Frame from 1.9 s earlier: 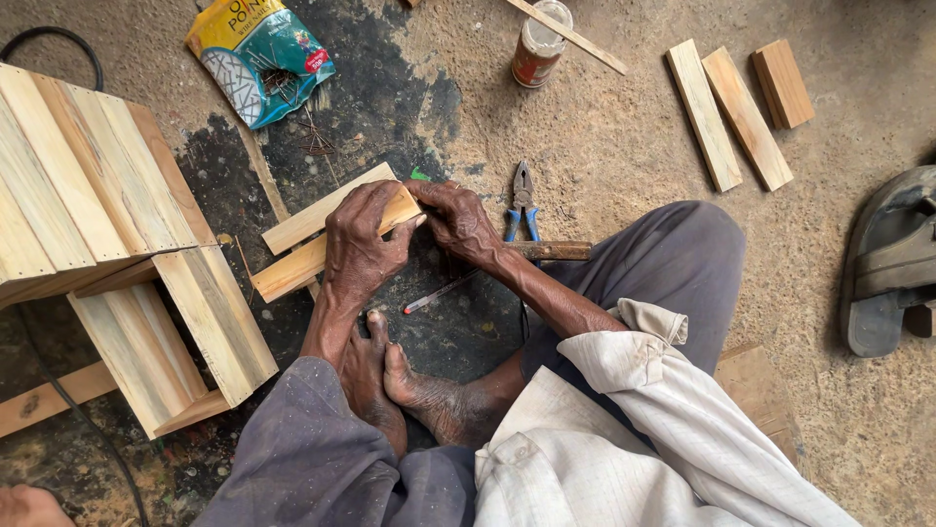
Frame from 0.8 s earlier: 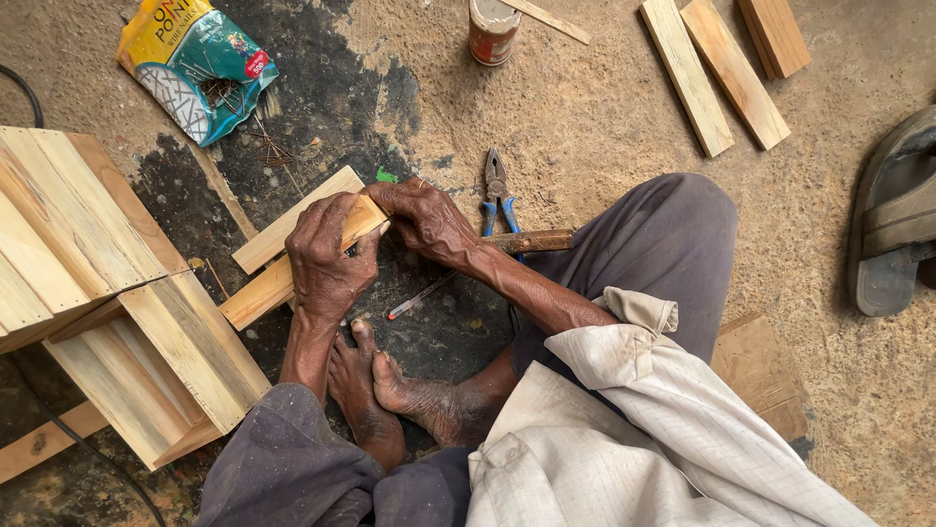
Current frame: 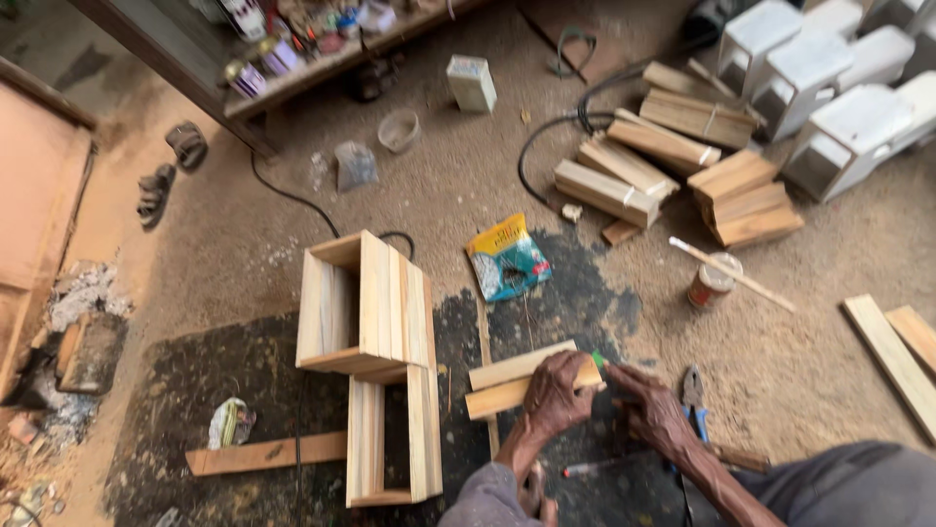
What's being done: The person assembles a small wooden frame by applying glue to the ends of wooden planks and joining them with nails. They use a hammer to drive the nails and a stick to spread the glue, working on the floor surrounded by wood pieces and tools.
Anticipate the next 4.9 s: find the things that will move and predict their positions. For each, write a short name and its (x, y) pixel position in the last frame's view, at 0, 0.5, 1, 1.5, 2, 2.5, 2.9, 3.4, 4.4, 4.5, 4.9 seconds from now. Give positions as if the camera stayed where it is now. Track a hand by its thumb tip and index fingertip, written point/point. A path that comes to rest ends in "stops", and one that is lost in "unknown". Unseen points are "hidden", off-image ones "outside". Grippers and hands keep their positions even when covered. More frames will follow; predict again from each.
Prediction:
wooden-handled hammer: (705, 451) (687, 469) (708, 470) (712, 460) (712, 460) (712, 460) (712, 460) (712, 460) (712, 452) (711, 451) (711, 460)
U-shaped wooden frame: (532, 388) (529, 417) (537, 422) (547, 423) (554, 409) (556, 411) (555, 407) (562, 408) (543, 407) (539, 407) (529, 417)
left hand: (589, 385)/(584, 356) (594, 409)/(592, 381) (605, 416)/(602, 382) (611, 416)/(609, 384) (613, 403)/(610, 371) (619, 405)/(614, 373) (611, 404)/(609, 372) (610, 405)/(613, 372) (609, 402)/(606, 371) (611, 402)/(607, 371) (603, 411)/(600, 381)
right hand: (631, 409)/(606, 365) (677, 499)/(661, 445) (701, 481)/(696, 442) (624, 419)/(616, 376) (624, 401)/(610, 373) (623, 405)/(611, 376) (617, 403)/(608, 375) (626, 428)/(614, 380) (682, 441)/(687, 401) (689, 446)/(696, 410) (704, 470)/(712, 469)

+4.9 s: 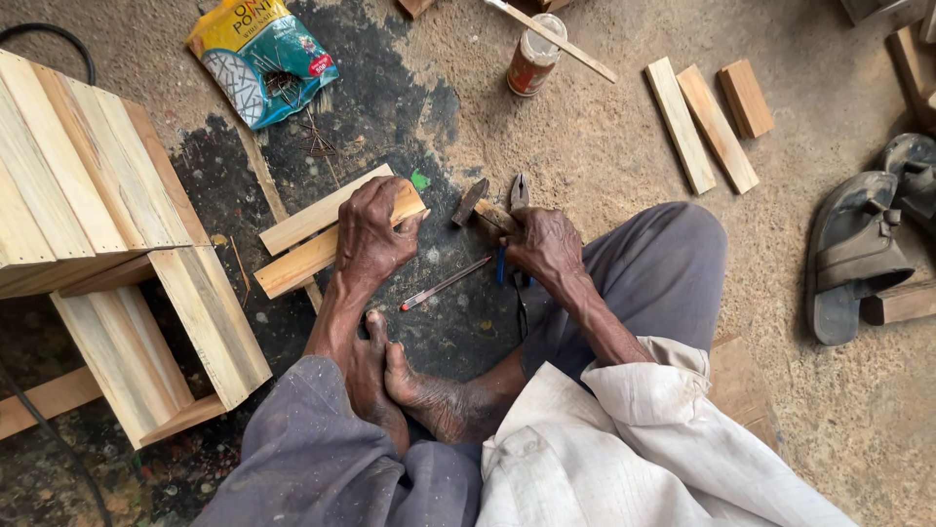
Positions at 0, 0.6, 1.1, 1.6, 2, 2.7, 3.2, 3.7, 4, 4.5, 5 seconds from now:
wooden-handled hammer: (516, 230) (485, 205) (474, 205) (478, 212) (489, 207) (488, 210) (482, 217) (479, 217) (486, 216) stops
U-shaped wooden frame: (338, 243) (344, 246) (345, 246) (348, 254) (350, 250) stops
left hand: (414, 214)/(405, 183) (420, 218)/(406, 189) (423, 219)/(409, 194) (426, 220)/(416, 195) (427, 221)/(414, 190) (424, 225)/(414, 191) (430, 225)/(418, 206) (426, 228)/(414, 200) (432, 223)/(416, 184) (436, 219)/(415, 175) (436, 221)/(412, 173)
right hand: (510, 239)/(517, 237) (481, 231)/(476, 183) (474, 227)/(465, 185) (487, 239)/(468, 198) (489, 232)/(480, 195) (495, 236)/(479, 200) (492, 245)/(471, 209) (489, 241)/(471, 204) (491, 240)/(471, 205) (490, 243)/(470, 205) (507, 241)/(489, 202)

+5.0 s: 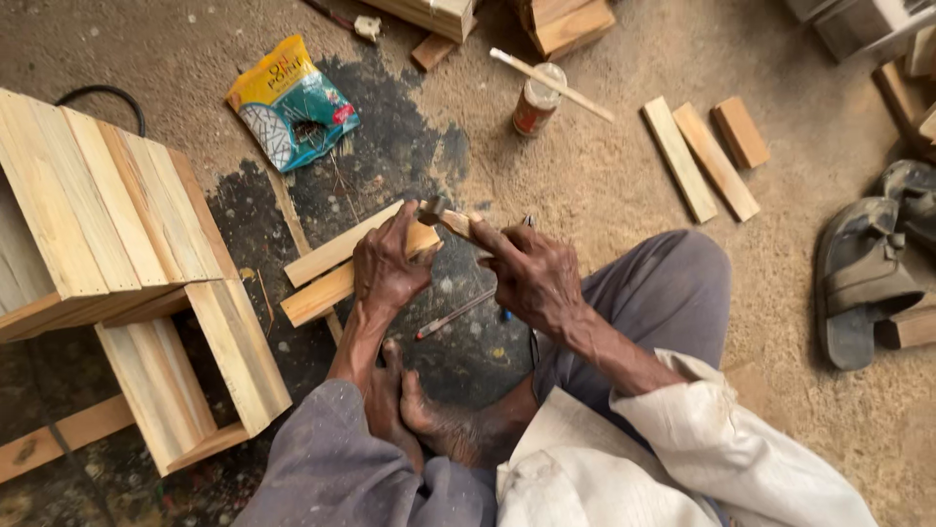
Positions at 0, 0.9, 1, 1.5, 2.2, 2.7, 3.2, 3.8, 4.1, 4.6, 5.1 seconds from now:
wooden-handled hammer: (480, 236) (514, 247) (514, 247) (514, 247) (514, 247) (514, 247) (514, 247) (514, 247) (514, 247) (506, 252) (512, 244)
U-shaped wooden frame: (358, 275) (361, 269) (360, 268) (365, 263) (356, 269) (353, 270) (354, 268) (355, 267) (356, 275) (355, 273) (354, 257)
left hand: (433, 244)/(410, 201) (439, 239)/(428, 206) (438, 235)/(426, 203) (440, 230)/(431, 198) (425, 242)/(419, 207) (424, 242)/(416, 204) (424, 241)/(417, 202) (425, 237)/(417, 201) (429, 241)/(422, 209) (430, 244)/(422, 210) (329, 282)/(273, 257)
right hand: (498, 261)/(479, 225) (442, 238)/(430, 206) (446, 234)/(427, 202) (448, 235)/(430, 199) (452, 271)/(444, 216) (469, 274)/(446, 235) (448, 273)/(440, 226) (452, 263)/(438, 220) (457, 238)/(460, 235) (475, 228)/(482, 238) (475, 220)/(472, 227)

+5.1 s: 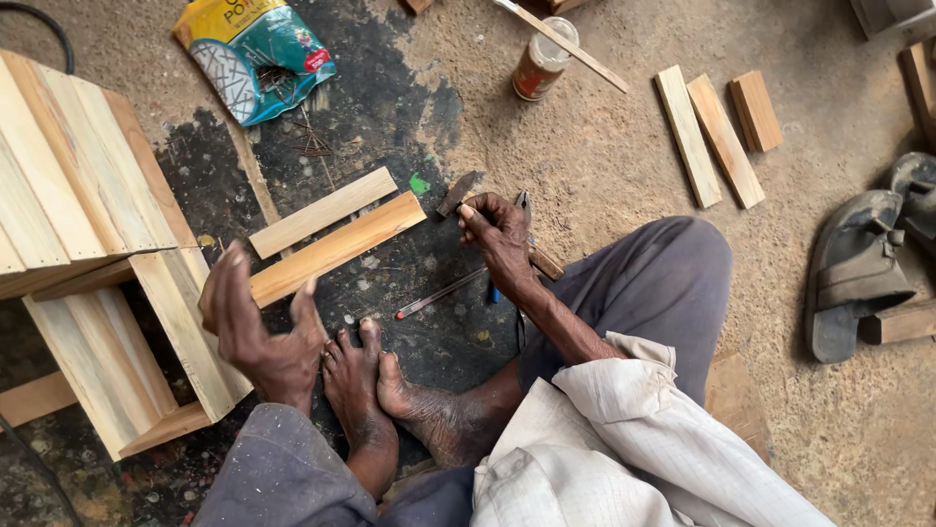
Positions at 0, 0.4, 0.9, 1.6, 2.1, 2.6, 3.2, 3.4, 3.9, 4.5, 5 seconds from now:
U-shaped wooden frame: (335, 249) (335, 249) (337, 234) (367, 271) (383, 296) (351, 228) (369, 212) stops
pale wooden plank: (322, 212) (322, 212) (322, 212) (322, 212) (322, 212) (322, 212) (322, 212) (327, 196) (298, 192) (432, 212) (427, 205)
left hand: (303, 277)/(237, 252) (265, 308)/(240, 290) (286, 275)/(261, 256) (297, 290)/(265, 268) (275, 310)/(263, 284) (283, 272)/(253, 243) (261, 254)/(238, 221) (255, 241)/(257, 212) (242, 262)/(240, 238) (403, 298)/(424, 285) (421, 297)/(432, 284)
right hand: (467, 207)/(463, 214) (458, 199)/(474, 232) (404, 226)/(398, 173) (423, 225)/(415, 193) (438, 237)/(414, 208) (414, 201)/(388, 154) (448, 168)/(431, 115) (488, 213)/(472, 172) (466, 246)/(450, 226) (439, 300)/(420, 265) (452, 292)/(435, 254)

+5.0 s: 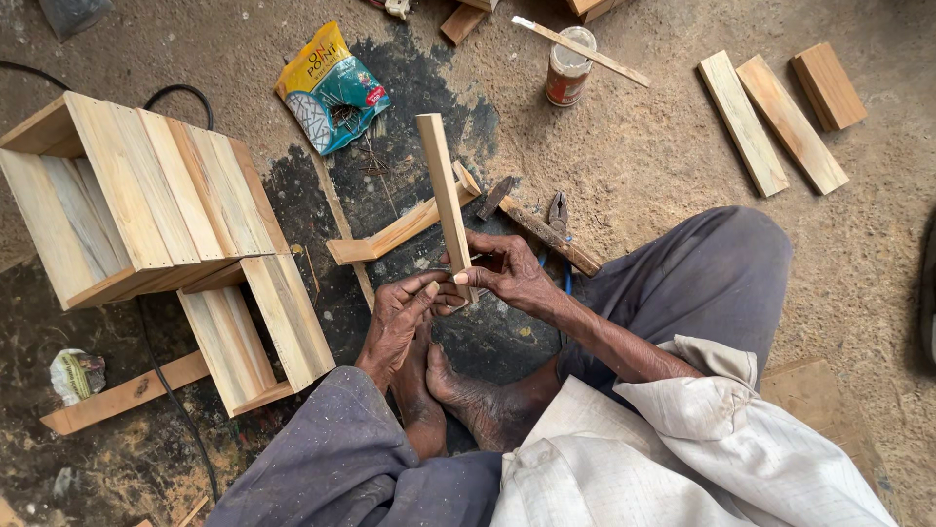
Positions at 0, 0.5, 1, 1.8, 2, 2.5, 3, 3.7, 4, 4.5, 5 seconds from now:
U-shaped wooden frame: (414, 222) (414, 222) (414, 222) (407, 182) stops
pale wooden plank: (445, 205) (413, 257) (413, 229) (424, 236) (405, 235) stops
small metal nail: hidden hidden hidden hidden hidden hidden hidden (338, 144) (330, 153) (294, 174) (407, 236)
left hand: (436, 286)/(450, 276) (376, 270)/(335, 227) (352, 274)/(333, 246) (368, 257)/(361, 230) (354, 260)/(344, 234) (310, 243)/(309, 229) (340, 158)/(341, 139) (338, 140)/(335, 144) (328, 151)/(326, 137) (283, 179)/(283, 168) (402, 239)/(397, 227)
right hand: (459, 280)/(446, 247) (469, 269)/(444, 229) (454, 217)/(430, 171) (442, 152)/(412, 111) (441, 149)/(409, 106) (507, 249)/(486, 207) (498, 219)/(491, 180) (493, 212)/(487, 175) (494, 212)/(487, 177) stops

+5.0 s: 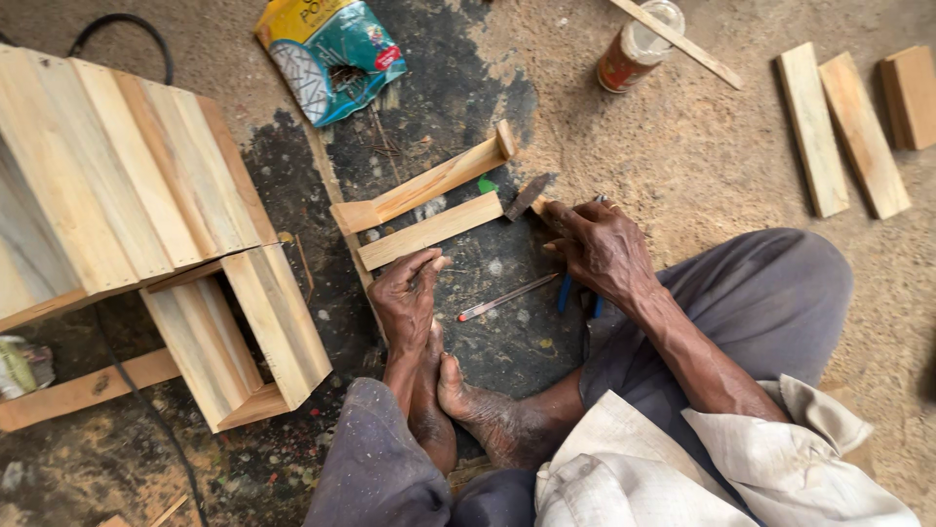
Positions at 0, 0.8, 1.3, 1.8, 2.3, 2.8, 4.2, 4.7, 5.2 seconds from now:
wooden-handled hammer: (570, 234) (575, 234) (574, 251) (582, 273) (562, 246) (554, 246) (549, 248) stops
small metal nail: (446, 261) (487, 211) (493, 212) (494, 211) (497, 215) (495, 212) (497, 210) hidden hidden
left hand: (439, 263)/(435, 250) (482, 212)/(477, 198) (489, 216)/(494, 208) (493, 213)/(489, 197) (493, 216)/(486, 198) (495, 217)/(484, 199) (496, 219)/(497, 211) stops
right hand: (557, 243)/(549, 203) (555, 251)/(551, 205) (576, 262)/(567, 217) (571, 300)/(586, 239) (569, 268)/(579, 218) (557, 270)/(560, 231) (561, 272)/(546, 240) (555, 273)/(542, 246) (566, 271)/(539, 240)

